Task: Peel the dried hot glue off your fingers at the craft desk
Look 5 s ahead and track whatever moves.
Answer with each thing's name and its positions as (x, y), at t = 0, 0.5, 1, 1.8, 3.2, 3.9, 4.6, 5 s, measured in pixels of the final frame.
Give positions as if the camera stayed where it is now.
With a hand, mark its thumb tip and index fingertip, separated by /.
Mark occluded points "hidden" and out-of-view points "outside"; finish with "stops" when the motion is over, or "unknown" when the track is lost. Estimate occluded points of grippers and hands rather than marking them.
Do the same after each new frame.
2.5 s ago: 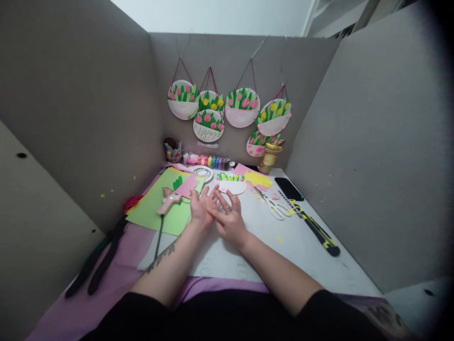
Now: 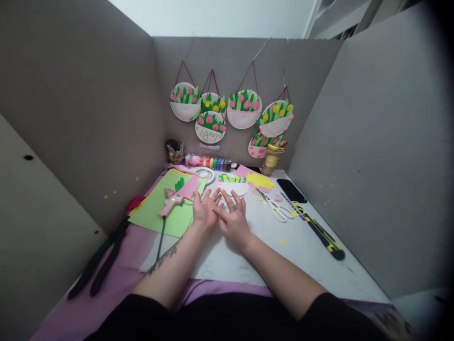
left hand: (194, 191)/(211, 186) (194, 191)/(210, 187) (199, 191)/(213, 187) (219, 195)/(220, 189) (218, 198)/(220, 189) (213, 201)/(219, 188) (211, 196)/(212, 196) (219, 197)/(219, 197)
right hand: (220, 216)/(210, 208) (219, 213)/(214, 211) (218, 211)/(217, 212) (223, 198)/(223, 200) (227, 201)/(223, 200) (227, 202)/(221, 198) (226, 202)/(219, 197) (226, 198)/(223, 194)

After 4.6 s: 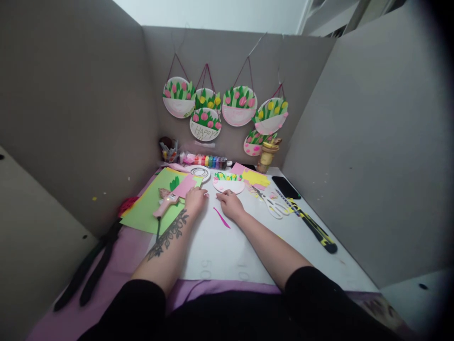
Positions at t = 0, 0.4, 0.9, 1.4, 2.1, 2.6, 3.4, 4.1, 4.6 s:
left hand: (207, 195)/(208, 194) (215, 195)/(215, 195) (219, 196)/(220, 198) (221, 196)/(221, 197) (220, 196)/(221, 198) (219, 197)/(221, 197) (219, 195)/(220, 196) (223, 198)/(222, 201) (219, 192)/(218, 193)

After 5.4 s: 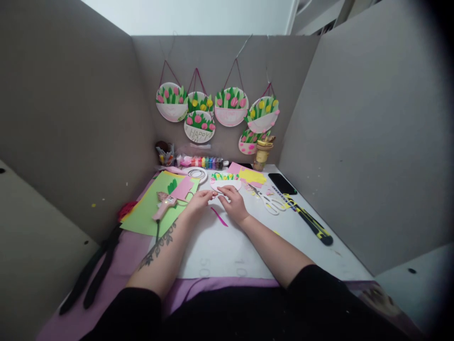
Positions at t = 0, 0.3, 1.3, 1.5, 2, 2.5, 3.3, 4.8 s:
right hand: (220, 196)/(216, 189) (219, 196)/(216, 196) (219, 197)/(217, 198) (219, 197)/(217, 197) (218, 198)/(217, 197) (219, 198)/(218, 199) (220, 197)/(221, 198) (219, 197)/(216, 193)

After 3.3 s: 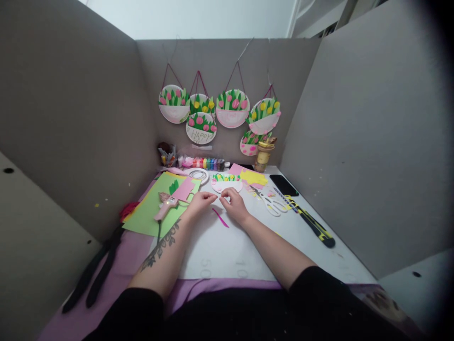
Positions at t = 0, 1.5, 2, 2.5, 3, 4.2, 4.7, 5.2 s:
left hand: (216, 198)/(217, 200) (217, 195)/(215, 198) (217, 195)/(216, 198) (217, 194)/(217, 198) (216, 193)/(217, 200) (186, 190)/(203, 185) (186, 189)/(202, 184) unknown
right hand: (221, 198)/(222, 199) (221, 198)/(217, 194) (221, 198)/(217, 194) (220, 198)/(216, 194) (220, 197)/(217, 196) (214, 209)/(201, 205) stops

